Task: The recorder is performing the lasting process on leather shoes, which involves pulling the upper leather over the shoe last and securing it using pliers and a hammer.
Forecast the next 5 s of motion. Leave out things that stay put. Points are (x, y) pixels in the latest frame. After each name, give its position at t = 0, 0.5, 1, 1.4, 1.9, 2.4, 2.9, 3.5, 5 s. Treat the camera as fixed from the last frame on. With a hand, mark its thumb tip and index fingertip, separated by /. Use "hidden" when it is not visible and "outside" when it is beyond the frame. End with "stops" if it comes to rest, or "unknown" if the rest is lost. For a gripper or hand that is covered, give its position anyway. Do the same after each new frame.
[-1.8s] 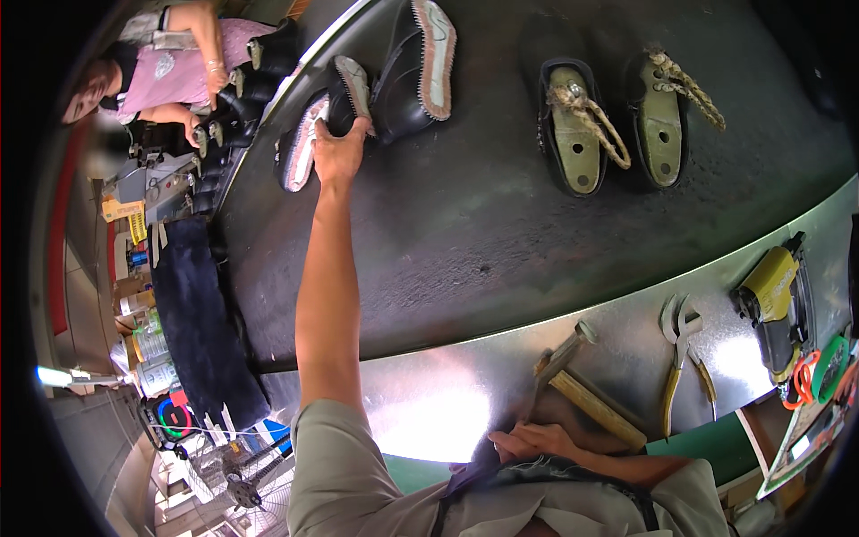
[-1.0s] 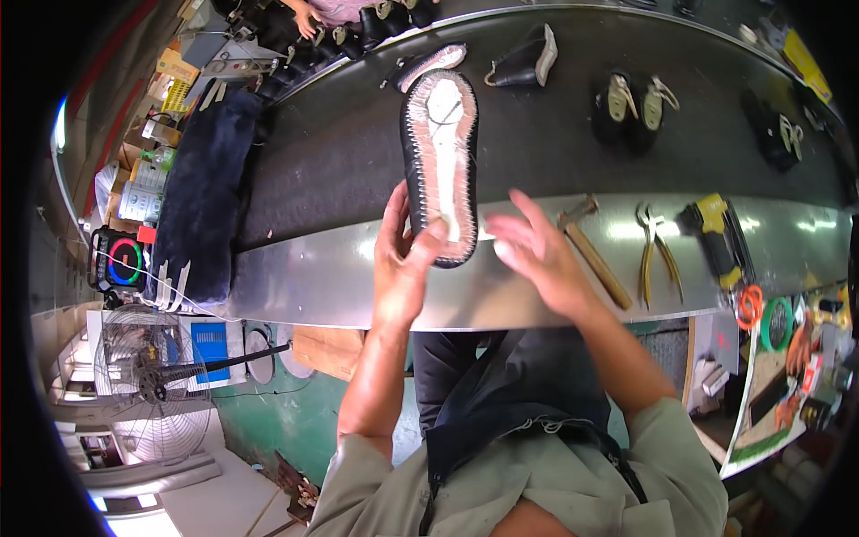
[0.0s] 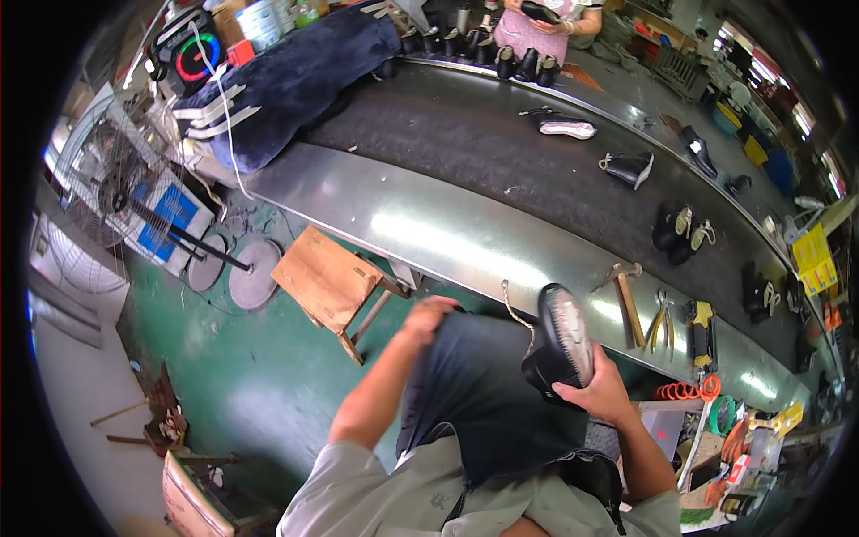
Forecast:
black leather boot on a last: (560, 342) (466, 389) (488, 386) (432, 414) (452, 381) (511, 380) (521, 387) (520, 385) (525, 390)
lasting pliers with yellowish handles: (662, 320) (662, 320) (662, 320) (662, 320) (662, 320) (660, 317) (567, 397) (541, 395) (581, 369)
left hand: (456, 311)/(463, 306) (480, 408)/(487, 356) (458, 420)/(489, 377) (413, 443)/(440, 391) (442, 392)/(440, 365) (523, 387)/(504, 358) (524, 400)/(511, 363) (522, 400)/(513, 364) (528, 376)/(506, 383)
right hand: (561, 386)/(582, 340) (502, 405)/(485, 368) (502, 343)/(487, 318) (444, 292)/(441, 277) (545, 356)/(545, 352) (661, 332)/(675, 322) (563, 402)/(570, 413) (541, 408)/(550, 419) (578, 392)/(582, 391)

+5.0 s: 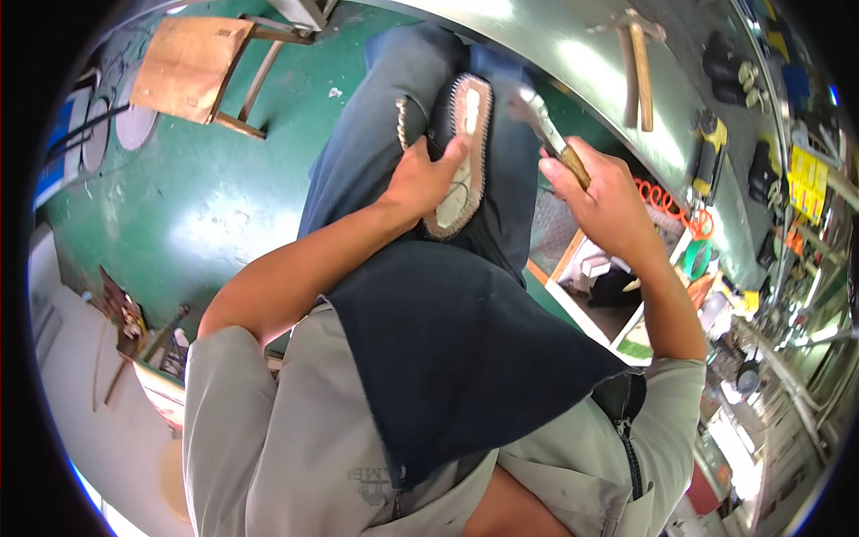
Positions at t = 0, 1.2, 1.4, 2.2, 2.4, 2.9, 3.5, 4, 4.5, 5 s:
black leather boot on a last: (459, 154) (476, 100) (550, 18) (462, 24) (465, 23) (459, 36) (457, 36) (495, 36) (430, 19) outside
lasting pliers with yellowish handles: (554, 140) (673, 97) (676, 106) stops
left hand: (464, 135)/(431, 141) (444, 206)/(448, 73) (471, 150)/outside (395, 131)/(409, 55) (412, 127)/(423, 33) (454, 158)/(420, 34) (469, 123)/(427, 16) (496, 123)/(448, 20) (417, 46)/(405, 11) unknown
right hand: (547, 178)/(551, 175) (675, 96)/(690, 104) (642, 100)/(569, 120) (513, 30)/(452, 9) (516, 32)/(460, 8) (502, 53)/(452, 37) (471, 65)/(462, 47) (503, 95)/(509, 84) (537, 82)/(525, 68) (674, 10)/(687, 15)

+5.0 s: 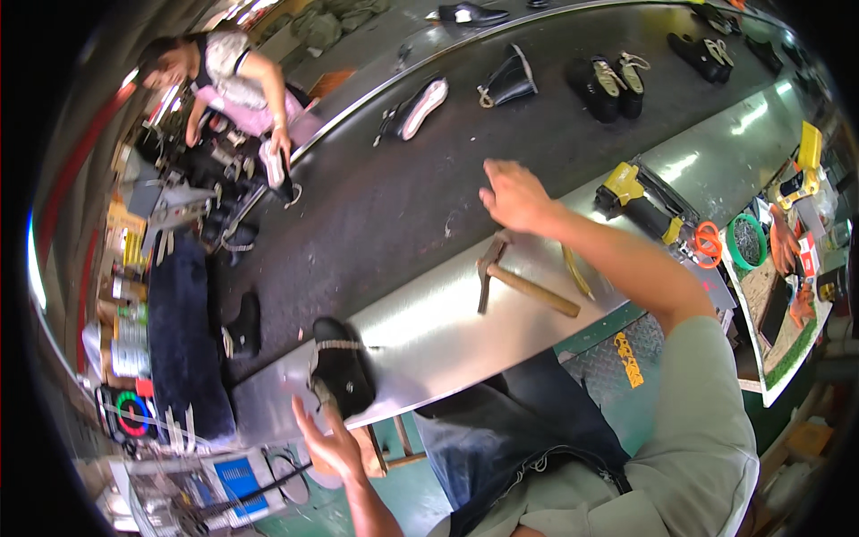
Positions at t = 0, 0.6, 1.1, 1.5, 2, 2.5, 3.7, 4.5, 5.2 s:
black leather boot on a last: (415, 110) (415, 110) (421, 100) (405, 152) (382, 313) (427, 402) (442, 412) (442, 402) (432, 422)
black leather boot on a last: (510, 79) (496, 69) stops
left hand: (325, 411)/(294, 399) (444, 359)/(416, 336) (453, 366)/(422, 343) (456, 358)/(424, 334) (417, 366)/(412, 349) (446, 462)/(437, 439) (479, 461)/(421, 410) (384, 438)/(410, 410) (391, 427)/(418, 406)
right hand: (483, 192)/(491, 169) (462, 130)/(474, 108) (396, 123)/(437, 106) (401, 158)/(415, 155) (415, 314)/(392, 315) (461, 398)/(431, 404) (469, 402)/(447, 407) (431, 373)/(413, 395) (423, 393)/(412, 407)

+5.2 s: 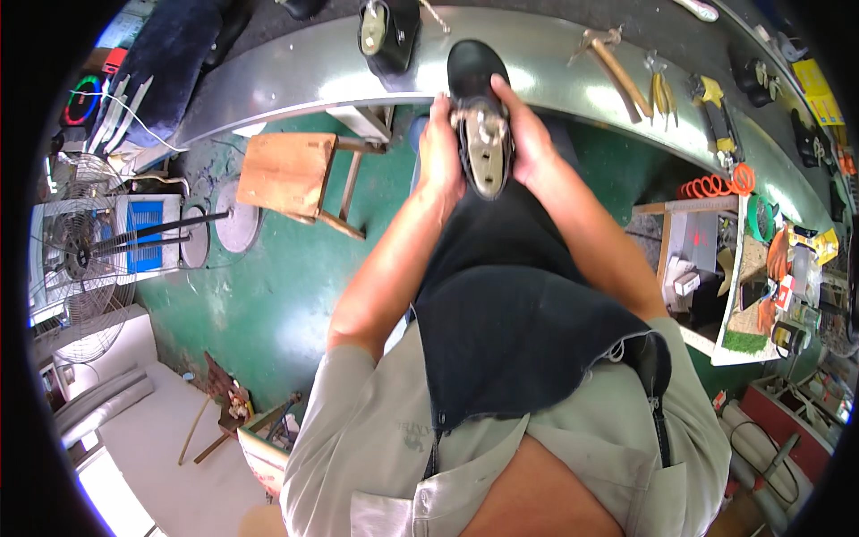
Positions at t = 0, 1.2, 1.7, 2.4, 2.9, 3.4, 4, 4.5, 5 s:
black leather boot on a last: (481, 118) (497, 173) (490, 181) (461, 207) (428, 205) (474, 159) (502, 186) stops
lasting pliers with yellowish handles: (660, 90) (660, 90) (660, 90) (660, 90) (660, 90) (660, 90) (643, 80) (558, 169) (561, 160)
left hand: (433, 99)/(468, 103) (482, 134)/(485, 158) (472, 147)/(480, 166) (437, 177)/(456, 177) (397, 177)/(420, 141) (489, 154)/(491, 125) (511, 181)/(508, 134) (511, 173)/(506, 130) (511, 181)/(506, 127)
right hand: (494, 84)/(460, 101) (489, 150)/(478, 156) (492, 164)/(475, 166) (471, 177)/(451, 190) (454, 256)/(460, 186) (501, 201)/(516, 163) (632, 101)/(637, 106) (572, 192)/(582, 196) (599, 176)/(588, 158)

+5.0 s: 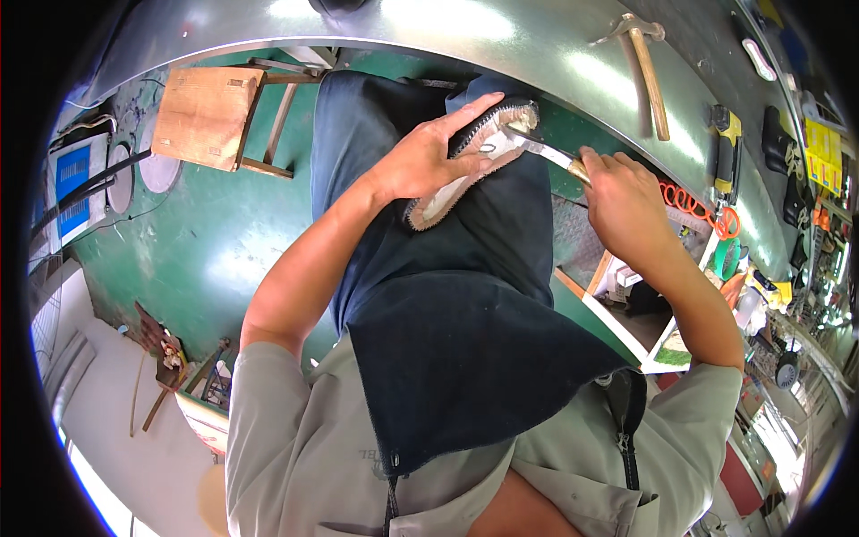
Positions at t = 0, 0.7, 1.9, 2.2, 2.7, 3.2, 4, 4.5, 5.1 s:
black leather boot on a last: (470, 162) (468, 161) (462, 159) (467, 159) (491, 178) (471, 161) (477, 159) (483, 161) (486, 164)
lasting pliers with yellowish handles: (560, 158) (536, 165) (546, 157) (543, 173) (643, 117) (547, 188) (550, 192) (539, 183) (538, 185)
left hand: (486, 164)/(499, 93) (488, 159)/(501, 92) (485, 156)/(498, 94) (483, 155)/(496, 91) (490, 183)/(508, 120) (481, 164)/(488, 96) (488, 162)/(485, 90) (491, 161)/(487, 93) (497, 164)/(497, 105)
right hand: (598, 189)/(592, 162) (536, 179)/(540, 186) (540, 173)/(537, 185) (532, 190)/(524, 201) (612, 113)/(581, 116) (526, 202)/(515, 214) (514, 193)/(498, 214) (509, 188)/(502, 204) (516, 193)/(507, 211)

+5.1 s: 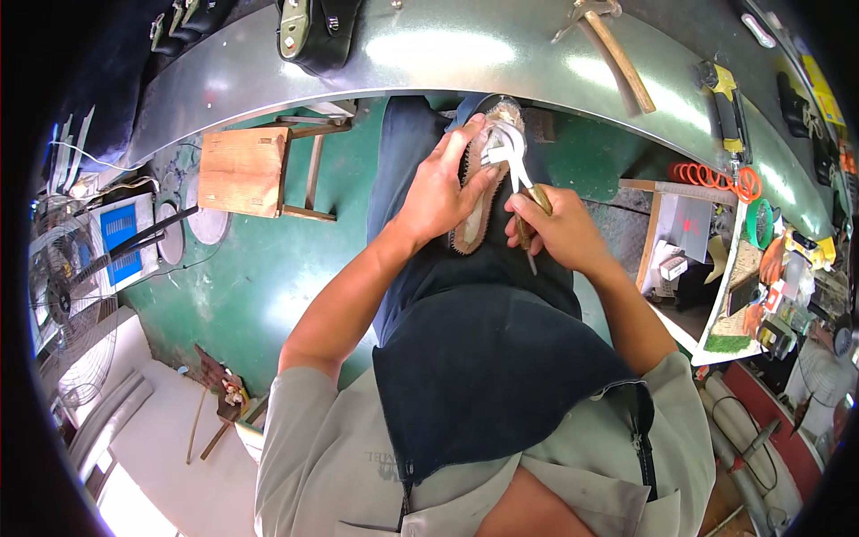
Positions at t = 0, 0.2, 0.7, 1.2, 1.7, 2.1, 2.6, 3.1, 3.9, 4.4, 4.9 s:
black leather boot on a last: (483, 175) (484, 174) (491, 171) (485, 176) (493, 172) (486, 173) (487, 180) (508, 178) (464, 94) (434, 120) (423, 141)
lasting pliers with yellowish handles: (521, 180) (521, 181) (556, 203) (516, 154) (533, 136) (509, 175) (661, 59) (673, 84) (693, 131) stops
left hand: (494, 173)/(480, 120) (494, 174)/(481, 119) (495, 176)/(496, 133) (494, 181)/(437, 114) (503, 195)/(474, 129) (500, 202)/(472, 128) (503, 193)/(484, 136) (535, 175)/(505, 145) (350, 48)/(443, 31) (361, 91)/(437, 84) (343, 123)/(418, 99)
right hand: (514, 195)/(513, 214) (514, 205)/(523, 223) (547, 211)/(535, 234) (541, 163)/(538, 160) (544, 153)/(542, 162) (534, 197)/(532, 186) (640, 73)/(650, 82) (623, 92)/(632, 69) (531, 159)/(495, 120) (484, 223)/(490, 171) (459, 254)/(460, 161)

